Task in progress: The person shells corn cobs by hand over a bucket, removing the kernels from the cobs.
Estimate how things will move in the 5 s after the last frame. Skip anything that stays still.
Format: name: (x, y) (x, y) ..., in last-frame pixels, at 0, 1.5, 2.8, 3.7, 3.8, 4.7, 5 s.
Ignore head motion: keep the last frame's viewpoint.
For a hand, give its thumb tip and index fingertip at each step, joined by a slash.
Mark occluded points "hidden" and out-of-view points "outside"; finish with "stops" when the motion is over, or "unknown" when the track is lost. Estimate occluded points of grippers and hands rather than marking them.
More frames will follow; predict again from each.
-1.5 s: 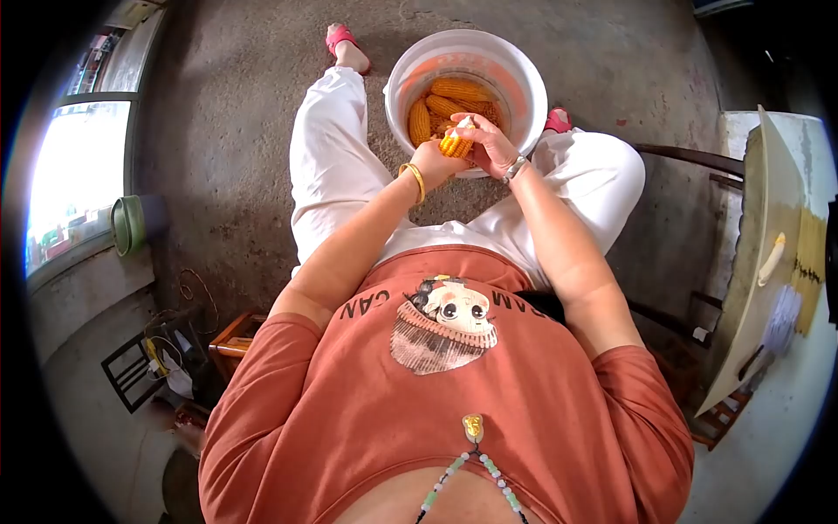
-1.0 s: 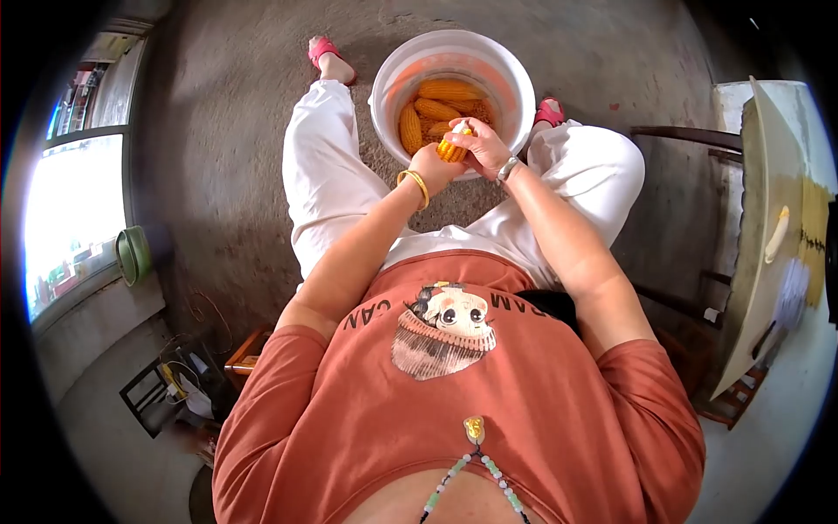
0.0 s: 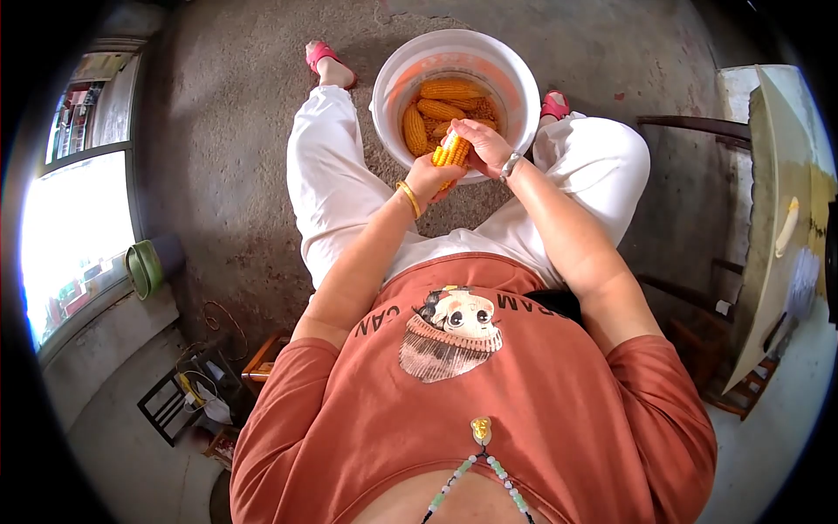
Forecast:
right hand: (458, 118)/(451, 132) (458, 125)/(448, 131) (443, 135)/(450, 133) (460, 124)/(452, 136) (461, 121)/(455, 137) (455, 133)/(450, 135) (457, 124)/(450, 132)

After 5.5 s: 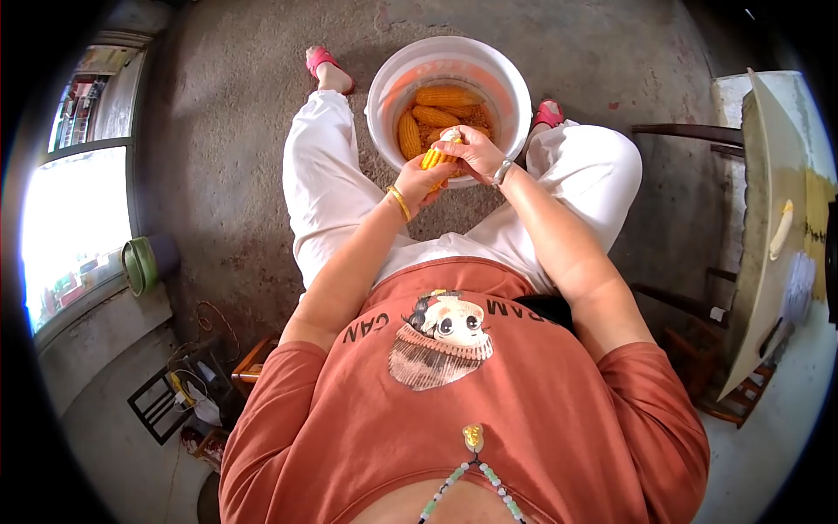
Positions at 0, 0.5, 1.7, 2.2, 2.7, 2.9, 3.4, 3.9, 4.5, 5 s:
left hand: (456, 164)/(450, 167) (456, 170)/(451, 166) (461, 172)/(448, 165) (460, 175)/(438, 161) (455, 176)/(436, 159) (455, 179)/(438, 159) (449, 180)/(433, 160) (459, 161)/(445, 167) (462, 167)/(440, 169) (461, 166)/(435, 171)
right hand: (441, 141)/(440, 138) (444, 143)/(439, 135) (442, 139)/(443, 138) (451, 122)/(448, 129) (441, 135)/(446, 134) (445, 131)/(449, 134) (441, 137)/(445, 136) (452, 123)/(445, 116) (446, 132)/(449, 126) (445, 136)/(445, 132)

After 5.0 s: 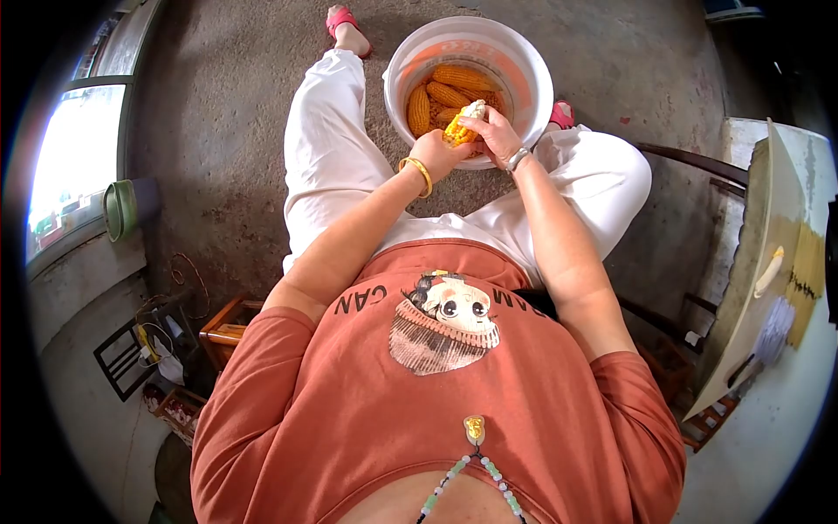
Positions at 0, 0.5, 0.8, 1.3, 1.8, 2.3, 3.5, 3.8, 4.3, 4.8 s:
right hand: (465, 115)/(464, 111) (469, 118)/(465, 113) (477, 110)/(470, 111) (462, 117)/(463, 113) (467, 111)/(467, 118) (461, 119)/(464, 117) (462, 121)/(461, 120) (461, 117)/(474, 121) (461, 127)/(460, 122) (461, 118)/(475, 124)

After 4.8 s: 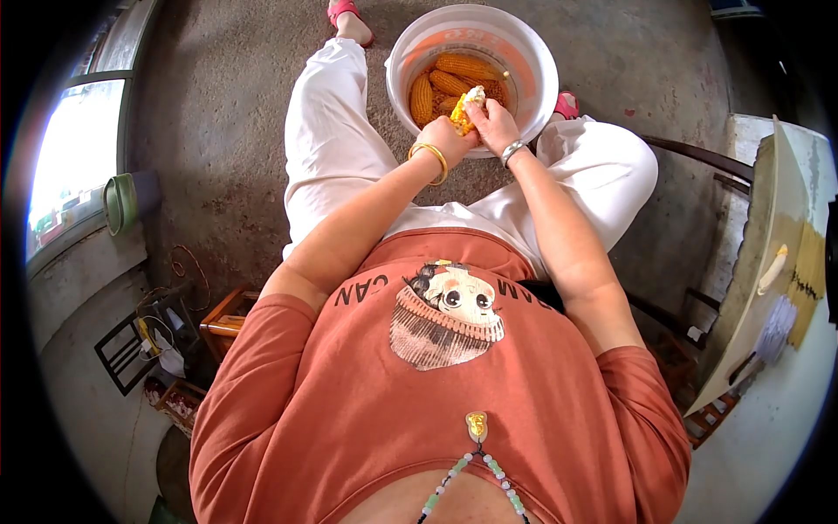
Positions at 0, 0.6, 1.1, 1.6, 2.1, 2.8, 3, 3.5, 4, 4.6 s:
right hand: (465, 106)/(479, 112) (464, 115)/(467, 112) (465, 115)/(473, 113) (470, 115)/(474, 118) (467, 121)/(467, 114) (466, 117)/(480, 122) (472, 107)/(480, 117) (473, 102)/(461, 108) stops

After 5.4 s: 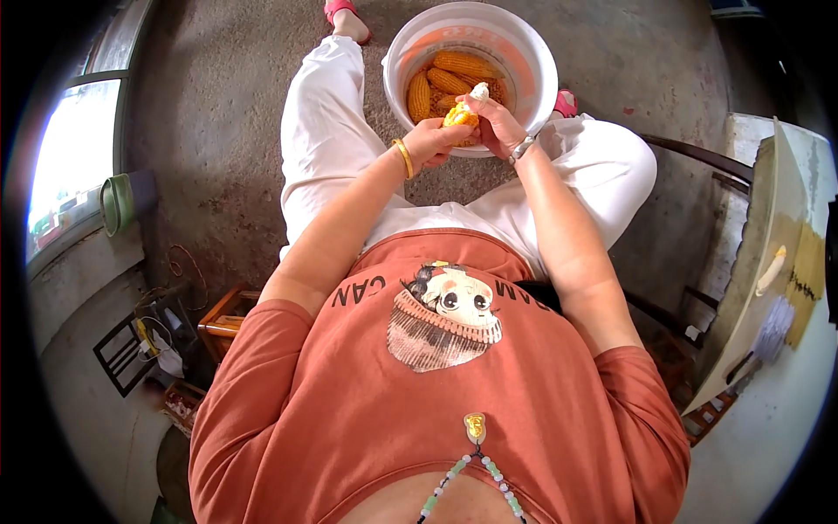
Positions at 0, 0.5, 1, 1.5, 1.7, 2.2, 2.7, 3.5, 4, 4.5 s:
right hand: (469, 99)/(459, 102) (464, 102)/(459, 103) (464, 114)/(459, 106) (464, 103)/(459, 101) (464, 113)/(459, 103) (460, 107)/(461, 101) (458, 115)/(462, 98) (453, 119)/(463, 96) (459, 127)/(462, 92) (458, 113)/(461, 92)

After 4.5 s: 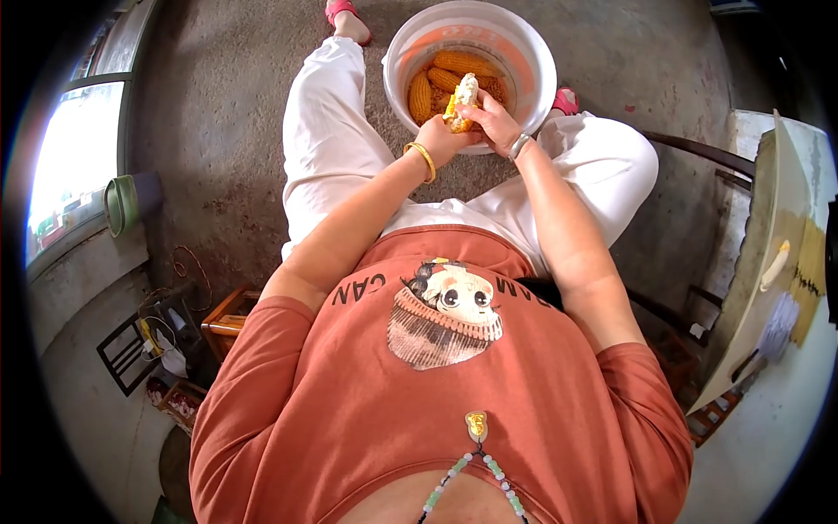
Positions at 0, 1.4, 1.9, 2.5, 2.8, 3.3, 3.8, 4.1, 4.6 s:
partly shelled yellow corn cob: (461, 109) (466, 104) (464, 106) (468, 111) (476, 107) stops
left hand: (479, 139)/(465, 133) (478, 139)/(473, 130) (473, 115)/(461, 132) (456, 109)/(460, 126) (465, 104)/(461, 124) (469, 110)/(454, 123) (465, 102)/(453, 123) (454, 97)/(459, 118) (465, 106)/(458, 120)
right hand: (457, 110)/(461, 89) (451, 106)/(460, 97) (468, 93)/(462, 101) (470, 93)/(464, 101) (481, 86)/(478, 97) stops

